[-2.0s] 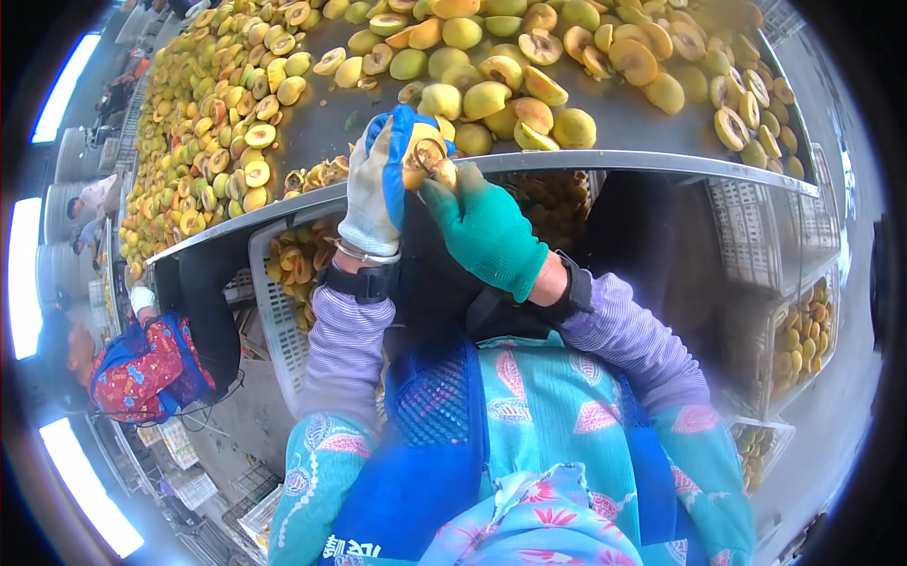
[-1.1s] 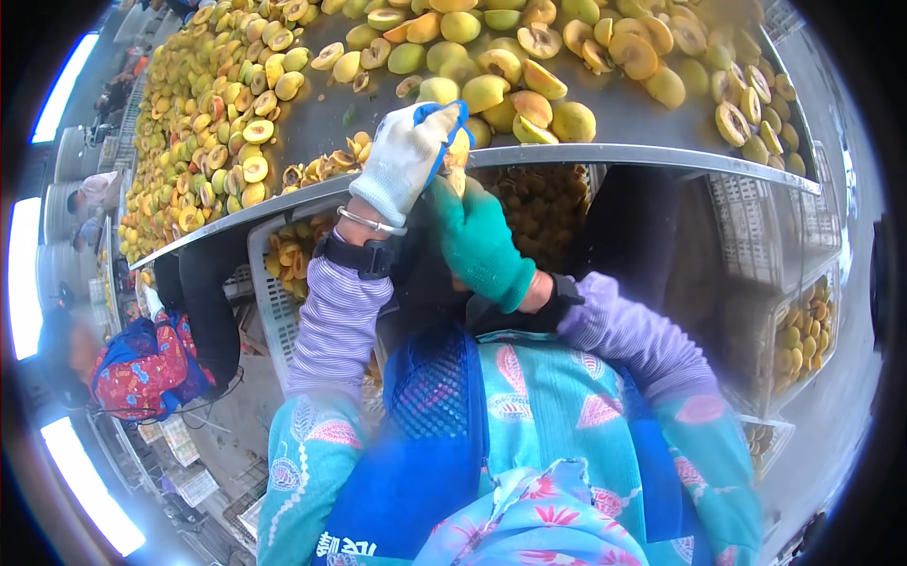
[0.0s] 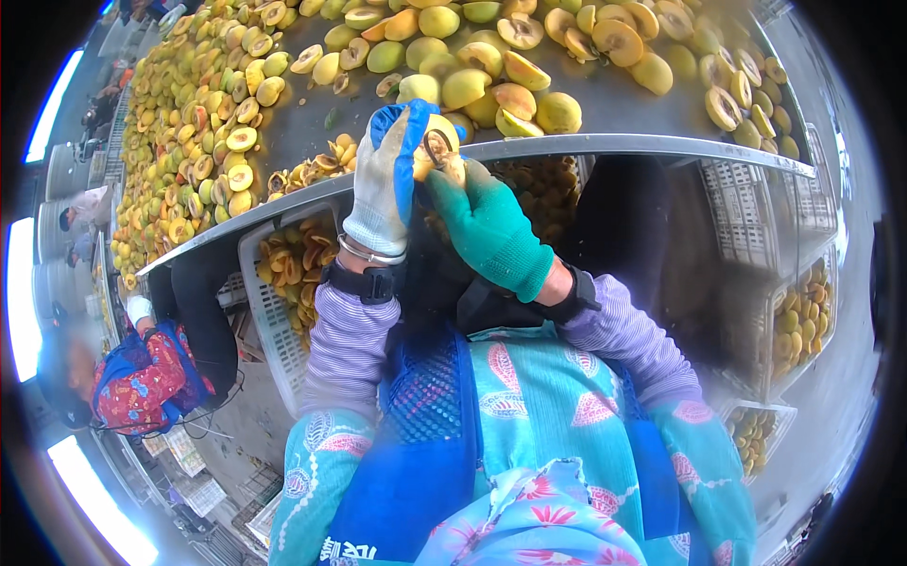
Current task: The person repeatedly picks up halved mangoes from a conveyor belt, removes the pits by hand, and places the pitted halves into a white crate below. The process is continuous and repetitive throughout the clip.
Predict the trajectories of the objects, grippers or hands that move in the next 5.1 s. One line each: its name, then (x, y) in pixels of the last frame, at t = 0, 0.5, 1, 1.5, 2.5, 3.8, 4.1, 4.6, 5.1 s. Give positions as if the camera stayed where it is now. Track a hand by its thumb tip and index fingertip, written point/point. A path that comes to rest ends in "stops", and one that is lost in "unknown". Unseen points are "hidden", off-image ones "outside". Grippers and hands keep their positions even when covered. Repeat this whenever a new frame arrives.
wooden-handled pitting knife: (449, 166) (455, 164) (466, 209) (463, 223) (473, 264) (437, 172) (447, 233) (475, 246) (451, 147)
yellow fruit half: (435, 146) (444, 138) (453, 135) (453, 148) (306, 294) hidden hidden hidden hidden
yellow fruit half: hidden hidden hidden hidden (401, 135) (427, 144) (429, 151) hidden hidden
yellow-green fruit half: (418, 91) (418, 91) (418, 91) (418, 91) (418, 91) (418, 91) (418, 91) (418, 91) (435, 132)
left hand: (440, 152)/(429, 111) (444, 137)/(423, 107) (423, 113)/(434, 99) (482, 140)/(488, 133) (309, 269)/(303, 267) (399, 109)/(433, 116) (414, 116)/(443, 127) (364, 135)/(348, 106) (430, 120)/(431, 100)
right hand: (432, 179)/(440, 187) (440, 174)/(438, 182) (442, 168)/(434, 199) (448, 152)/(430, 197) (444, 219)/(443, 257) (419, 181)/(435, 189) (418, 177)/(414, 221) (457, 202)/(455, 239) (434, 167)/(460, 172)

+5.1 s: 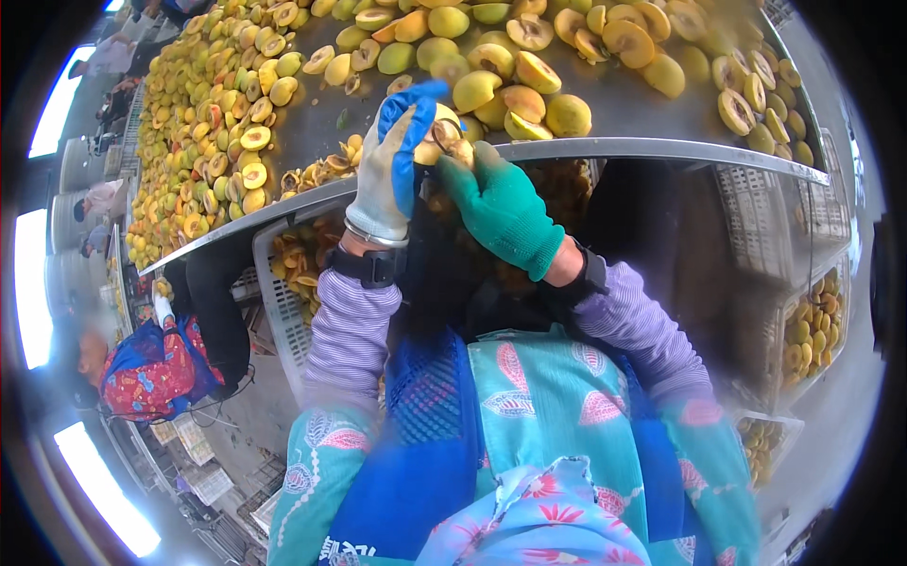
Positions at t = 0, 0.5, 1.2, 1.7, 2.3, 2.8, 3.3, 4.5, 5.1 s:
wooden-handled pitting knife: (458, 150) (448, 165) (457, 230) (501, 225) (430, 160) (441, 163) (449, 160) (454, 265) (484, 129)
yellow-green fruit half: (441, 136) (441, 139) (428, 162) hidden hidden hidden hidden hidden hidden
yellow-green fruit half: hidden hidden hidden (420, 111) (401, 138) (425, 140) (437, 132) (310, 252) hidden
yellow fruit half: (476, 89) (476, 89) (476, 89) (476, 89) (476, 89) (476, 89) (476, 89) (476, 89) (435, 94)
left hand: (435, 124)/(437, 104) (454, 130)/(448, 112) (397, 133)/(444, 133) (397, 113)/(384, 105) (394, 119)/(410, 102) (445, 136)/(435, 105) (401, 100)/(441, 104) (301, 222)/(321, 218) (429, 85)/(443, 63)
right hand: (441, 170)/(467, 175) (431, 173)/(437, 191) (447, 172)/(450, 217) (485, 177)/(479, 213) (418, 173)/(442, 180) (421, 181)/(441, 182) (426, 172)/(442, 177) (425, 216)/(434, 260) (471, 151)/(480, 147)

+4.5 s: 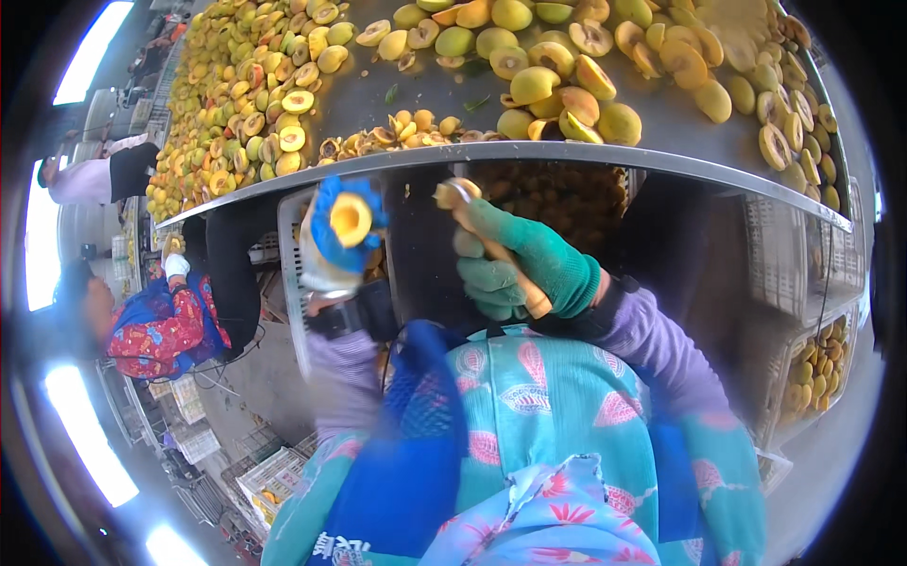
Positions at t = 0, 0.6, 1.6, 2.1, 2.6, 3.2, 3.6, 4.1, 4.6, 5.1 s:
wooden-handled pitting knife: (499, 252) (544, 124) (541, 209) (510, 232) (468, 260) (529, 113) (509, 135) (518, 156) (502, 225) (573, 225)
yellow fruit half: (534, 85) (500, 82) (540, 128) (513, 128) (334, 252) hidden hidden hidden hidden hidden
yellow fruit half: (509, 62) (509, 62) (509, 62) (509, 62) (509, 62) (497, 86) (504, 114) (518, 119) (416, 143) hidden
left hand: (342, 188)/(364, 188) (495, 72)/(508, 54) (543, 120)/(539, 102) (501, 96)/(526, 100) (321, 217)/(335, 217) (504, 85)/(507, 67) (519, 102)/(518, 80) (516, 79)/(536, 99) (400, 106)/(420, 98) (500, 112)/(508, 85)
right hand: (477, 199)/(481, 244) (529, 142)/(536, 141) (536, 147)/(509, 185) (494, 153)/(482, 209) (438, 210)/(452, 262) (517, 126)/(537, 139) (491, 150)/(512, 164) (503, 147)/(489, 170) (493, 159)/(491, 221) (568, 165)/(549, 200)

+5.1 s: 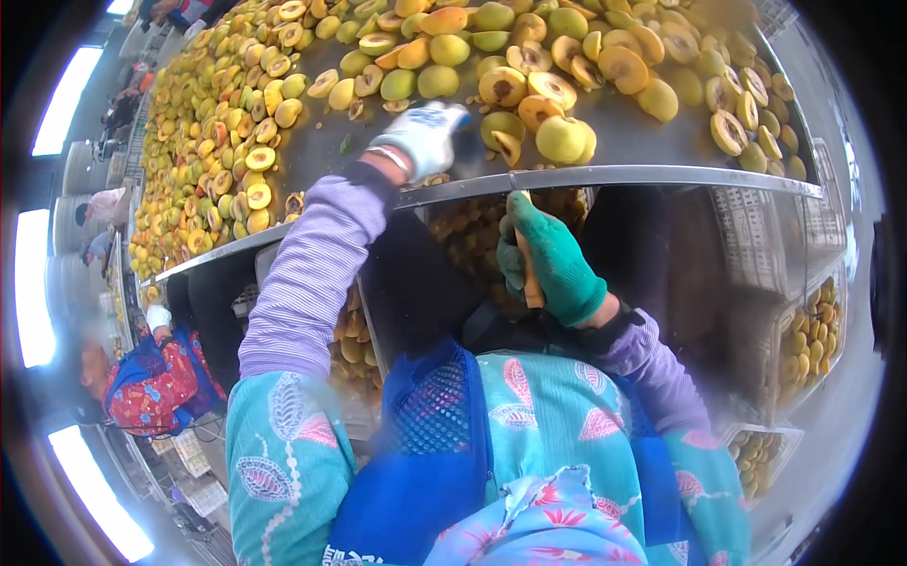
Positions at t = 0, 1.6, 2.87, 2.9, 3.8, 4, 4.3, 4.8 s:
wooden-handled pitting knife: (527, 252) (469, 247) (491, 278) (493, 273) (464, 188) (461, 192) (470, 197) (497, 225)
yellow-green fruit half: (502, 130) (502, 130) (502, 130) (502, 130) (448, 176) (446, 180) (465, 168) (461, 146)
left hand: (452, 146)/(458, 118) (495, 151)/(487, 166) (347, 203)/(340, 197) (365, 181)/(357, 174) (440, 150)/(461, 141) (462, 165)/(469, 140) (463, 141)/(470, 129) (470, 150)/(482, 131)
right hand: (516, 195)/(502, 231) (461, 173)/(442, 230) (468, 226)/(464, 259) (474, 230)/(471, 259) (453, 208)/(473, 211) (451, 216)/(470, 211) (453, 202)/(450, 213) (471, 158)/(473, 217)

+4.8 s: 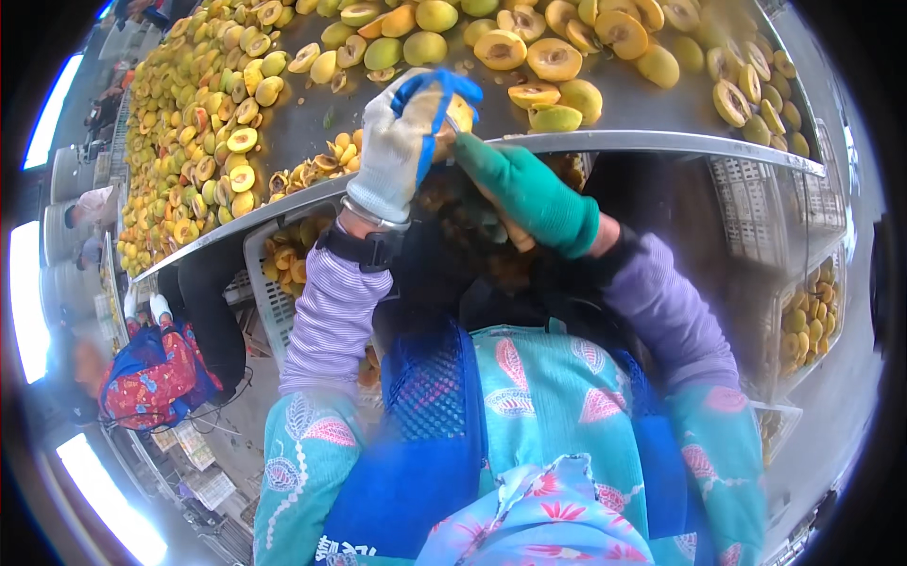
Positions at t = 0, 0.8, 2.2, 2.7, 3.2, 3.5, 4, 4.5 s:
wooden-handled pitting knife: (489, 194) (476, 207) (455, 207) (509, 236) (428, 257) (582, 33) (765, 64) (699, 20)
yellow-green fruit half: (446, 113) (469, 123) (448, 119) (419, 135) (374, 180) hidden hidden hidden
left hand: (457, 116)/(469, 95) (477, 104)/(484, 101) (429, 75)/(468, 100) (369, 86)/(444, 97) (322, 153)/(374, 138) (269, 211)/(260, 211) outside outside
right hand: (458, 123)/(463, 187) (460, 127)/(451, 189) (437, 127)/(434, 196) (481, 184)/(481, 233) (382, 204)/(416, 262) (566, 41)/(576, 65) (754, 56)/(765, 71) (689, 17)/(700, 30)

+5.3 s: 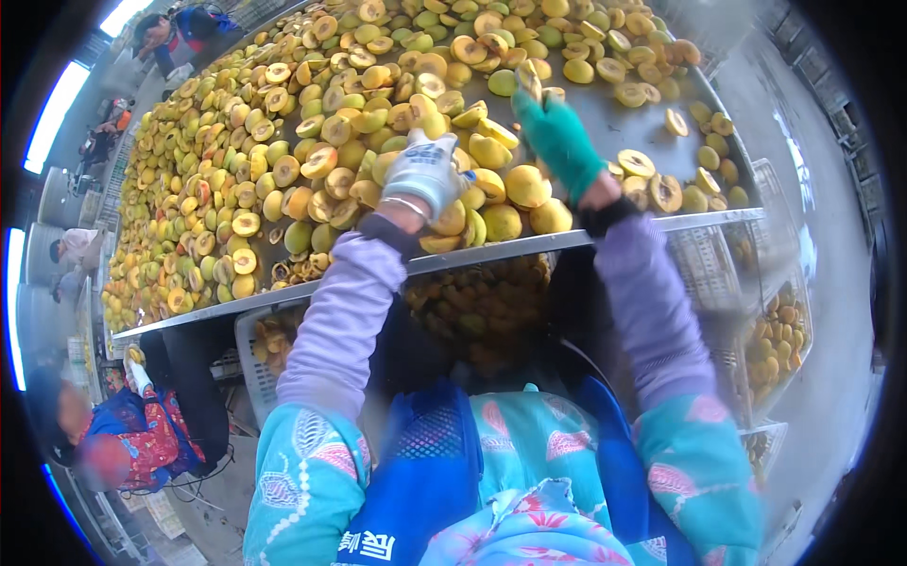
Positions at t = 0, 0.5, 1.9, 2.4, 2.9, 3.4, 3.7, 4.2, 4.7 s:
wooden-handled pitting knife: (530, 85) (441, 258) (461, 265) (474, 298) (474, 311) (485, 319) (508, 334) (498, 329) (494, 310)
yellow fruit half: hidden (423, 254) (456, 223) (469, 208) (465, 220) (467, 233) hidden hidden hidden
left hand: (467, 176)/(445, 142) (403, 233)/(432, 223) (470, 218)/(460, 218) (471, 180)/(481, 201) (486, 202)/(477, 222) (496, 226)/(495, 227) (505, 252)/(494, 246) (334, 313)/(322, 303) (334, 228)/(314, 202)
right hand: (512, 96)/(521, 112) (434, 280)/(456, 280) (455, 255)/(438, 294) (468, 226)/(436, 260) (469, 234)/(440, 274) (473, 241)/(461, 286) (474, 257)/(470, 299) (476, 285)/(483, 325) (471, 258)/(471, 288)

